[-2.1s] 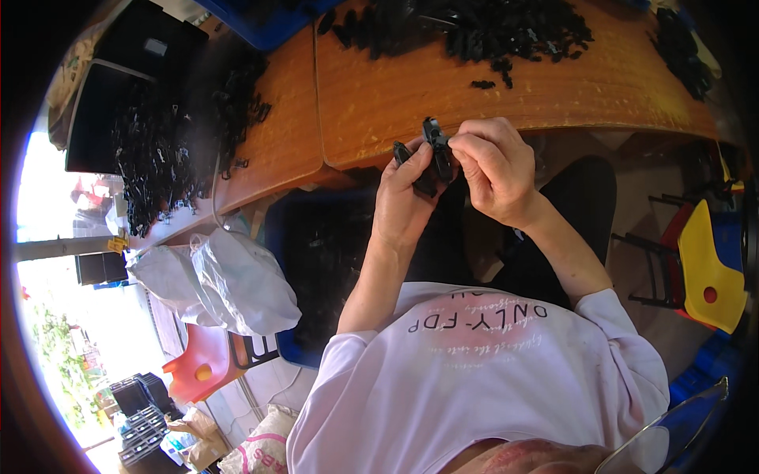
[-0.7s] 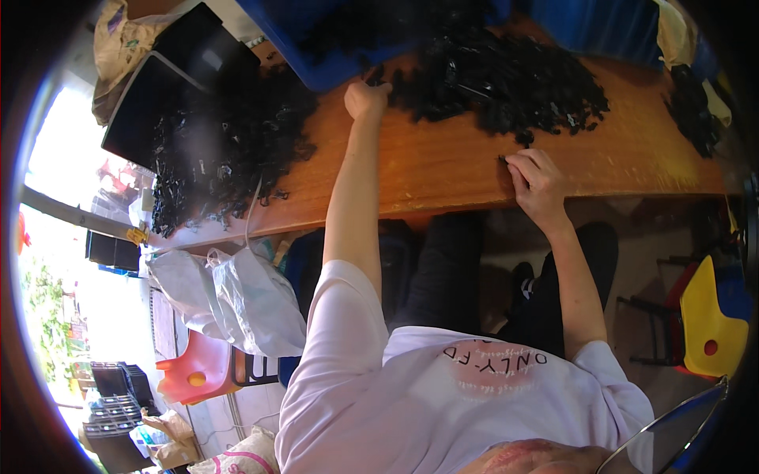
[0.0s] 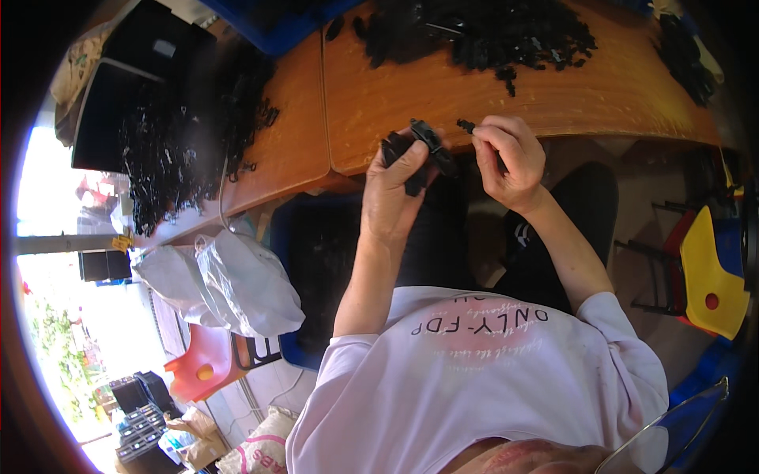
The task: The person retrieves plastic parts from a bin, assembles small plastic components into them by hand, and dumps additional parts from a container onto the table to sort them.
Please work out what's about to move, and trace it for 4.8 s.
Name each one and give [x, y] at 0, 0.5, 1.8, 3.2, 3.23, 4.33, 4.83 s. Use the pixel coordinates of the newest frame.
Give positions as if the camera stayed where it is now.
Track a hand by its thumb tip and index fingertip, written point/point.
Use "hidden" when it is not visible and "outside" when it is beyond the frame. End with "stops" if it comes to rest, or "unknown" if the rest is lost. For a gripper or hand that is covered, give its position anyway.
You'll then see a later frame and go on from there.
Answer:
bunch of black oval plastic parts: [415, 154] [419, 171] hidden hidden hidden hidden hidden
bunch of black oval plastic parts: hidden hidden hidden [348, 70] [342, 73] [423, 142] [444, 146]
small black plastic clip: [466, 126] [441, 161] hidden hidden hidden hidden hidden
small black plastic clip: hidden hidden [507, 75] [508, 91] [506, 91] [459, 130] [457, 150]
left hand: [419, 143]/[417, 127] [420, 151]/[428, 148] [340, 158]/[334, 144] [343, 68]/[334, 69] [341, 70]/[331, 70] [387, 115]/[413, 123] [433, 145]/[440, 124]
right hand: [479, 136]/[480, 129] [462, 164]/[456, 159] [514, 84]/[523, 83] [513, 96]/[517, 97] [513, 98]/[517, 98] [471, 143]/[475, 139] [464, 158]/[466, 151]

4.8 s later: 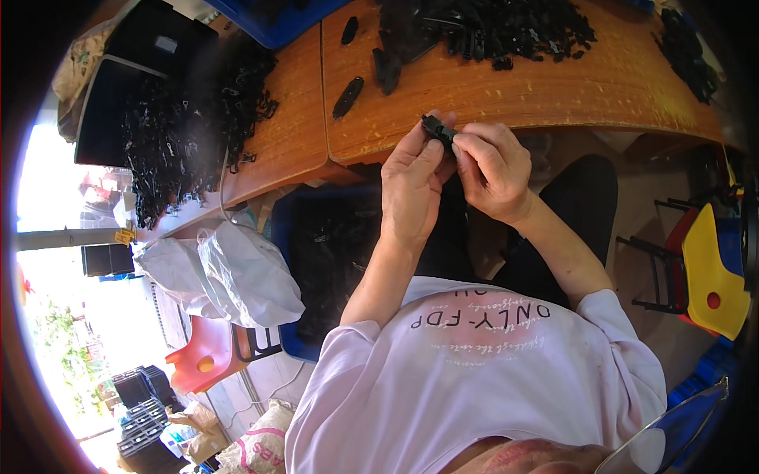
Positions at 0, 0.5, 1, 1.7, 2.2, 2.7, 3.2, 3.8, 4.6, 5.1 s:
bunch of black oval plastic parts: [440, 134] [428, 137] [335, 111] [377, 121] [425, 150] [423, 161] [427, 186] [358, 84] [380, 115] [424, 163]
small black plastic clip: hidden hidden hidden hidden hidden hidden hidden [501, 74] [488, 89] [445, 133]
left hand: [428, 133]/[436, 113] [425, 144]/[422, 117] [357, 98]/[353, 92] [384, 109]/[385, 102] [426, 143]/[432, 122] [416, 137]/[426, 140] [432, 154]/[447, 157] [377, 84]/[372, 71] [388, 108]/[383, 104] [430, 154]/[426, 134]
right hand: [460, 146]/[460, 138] [453, 163]/[450, 151] [485, 77]/[479, 62] [510, 75]/[507, 65] [457, 144]/[457, 133] [460, 152]/[457, 145] [461, 171]/[450, 170] [516, 86]/[509, 75] [499, 95]/[497, 88] [458, 145]/[459, 137]

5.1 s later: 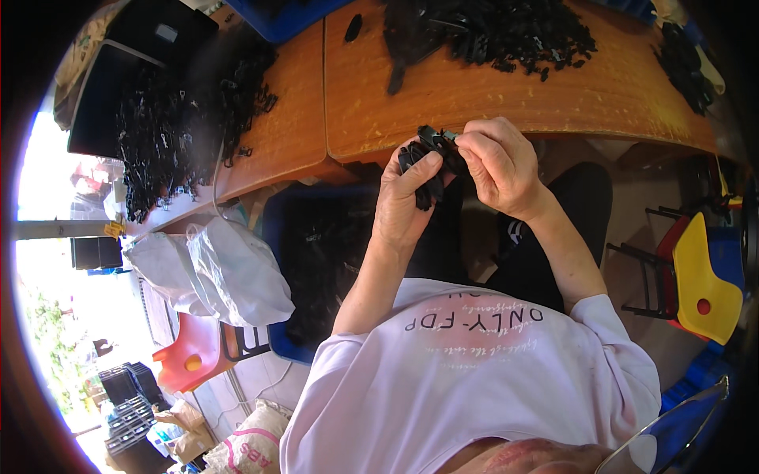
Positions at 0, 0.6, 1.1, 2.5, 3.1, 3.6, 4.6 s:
bunch of black oval plastic parts: [427, 164] [424, 187] [423, 177] hidden hidden hidden hidden
bunch of black oval plastic parts: hidden hidden hidden [407, 75] [406, 93] [418, 134] [424, 182]
left hand: [433, 155]/[430, 135] [434, 160]/[444, 168] [435, 191]/[435, 179] [412, 87]/[394, 73] [395, 92]/[391, 79] [403, 135]/[413, 117] [415, 150]/[439, 163]
right hand: [463, 148]/[465, 139] [462, 179]/[457, 178] [441, 183]/[437, 157] [546, 85]/[552, 83] [453, 98]/[453, 92] [437, 140]/[436, 135] [451, 158]/[437, 156]

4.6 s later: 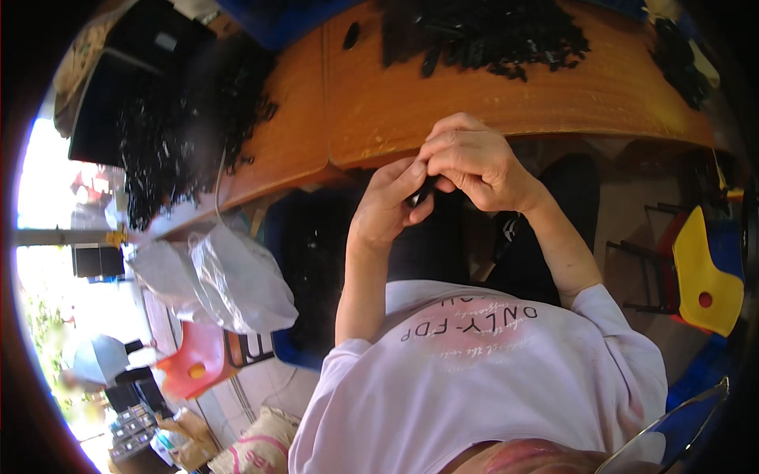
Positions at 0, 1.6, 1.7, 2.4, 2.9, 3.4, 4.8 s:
bunch of black oval plastic parts: [425, 187] [418, 165] [420, 165] [397, 165] [360, 33] [363, 69] [373, 266]
left hand: [415, 156]/[439, 167] [420, 154]/[420, 139] [420, 155]/[421, 139] [407, 147]/[419, 139] [384, 32]/[372, 40] [381, 76]/[361, 70] [382, 263]/[379, 259]
right hand: [451, 163]/[438, 161] [468, 131]/[477, 126] [466, 136]/[473, 131] [432, 176]/[428, 162] [512, 86]/[518, 89] [484, 96]/[484, 88] [392, 271]/[385, 245]

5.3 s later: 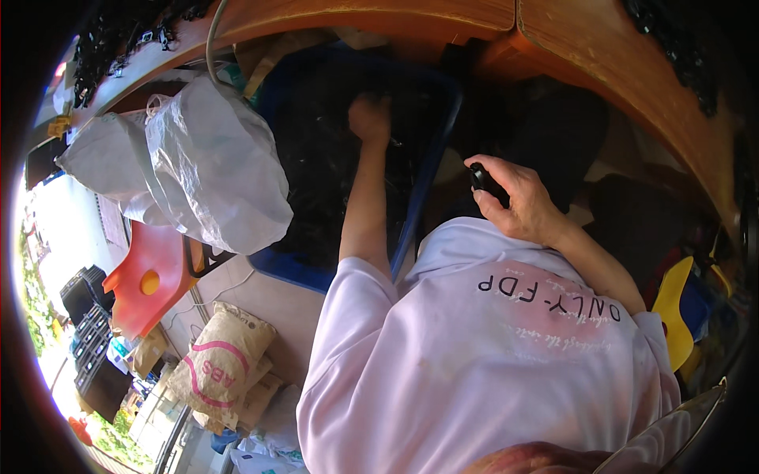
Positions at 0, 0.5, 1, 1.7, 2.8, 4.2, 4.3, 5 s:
bunch of black oval plastic parts: [459, 182] [470, 177] [483, 172] [566, 230] [589, 251] [567, 258] [563, 255] hidden
black oval plastic part: [486, 184] [483, 187] [517, 192] hidden hidden hidden hidden hidden
left hand: [385, 98]/[373, 100] [391, 107]/[382, 104] [509, 173]/[503, 170] [576, 227]/[578, 216] [604, 257]/[605, 229] [587, 263]/[587, 258] [578, 278]/[578, 263] [405, 144]/[378, 102]
right hand: [480, 195]/[471, 163] [475, 198]/[465, 164] [508, 229]/[511, 155] [572, 241]/[595, 232] [621, 248]/[629, 244] [593, 275]/[600, 276] [595, 268]/[596, 260] [665, 189]/[667, 180]

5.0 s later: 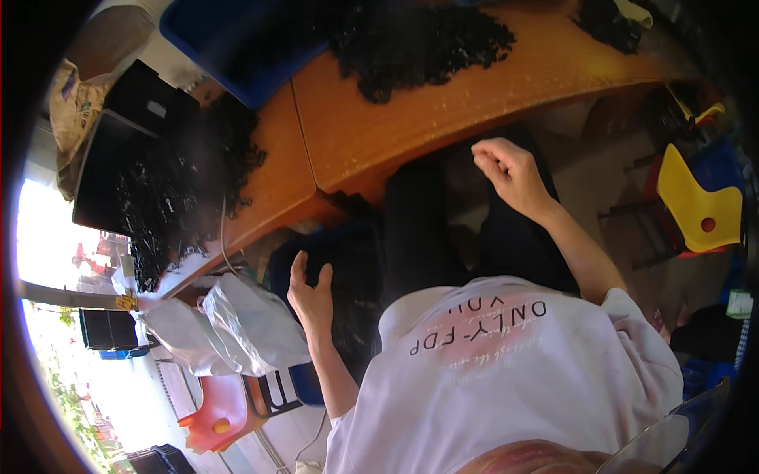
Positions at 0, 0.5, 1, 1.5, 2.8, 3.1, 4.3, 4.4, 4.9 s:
black oval plastic part: hidden hidden [370, 127] [399, 140] [386, 141] [400, 166] hidden hidden hidden
small black plastic clip: hidden hidden [429, 93] [412, 114] [396, 128] hidden hidden hidden hidden
left hand: [323, 266]/[301, 252] [367, 87]/[359, 81] [361, 125]/[365, 117] [389, 141]/[393, 127] [383, 147]/[379, 135] [391, 148]/[409, 144] [314, 78]/[305, 78] [348, 69]/[331, 80] [363, 62]/[346, 60]
right hand: [477, 158]/[476, 150] [455, 90]/[448, 82] [440, 100]/[436, 95] [419, 121]/[426, 115] [412, 138]/[406, 128] [417, 144]/[411, 140] [421, 95]/[418, 90] [430, 104]/[435, 99] [426, 108]/[428, 98]

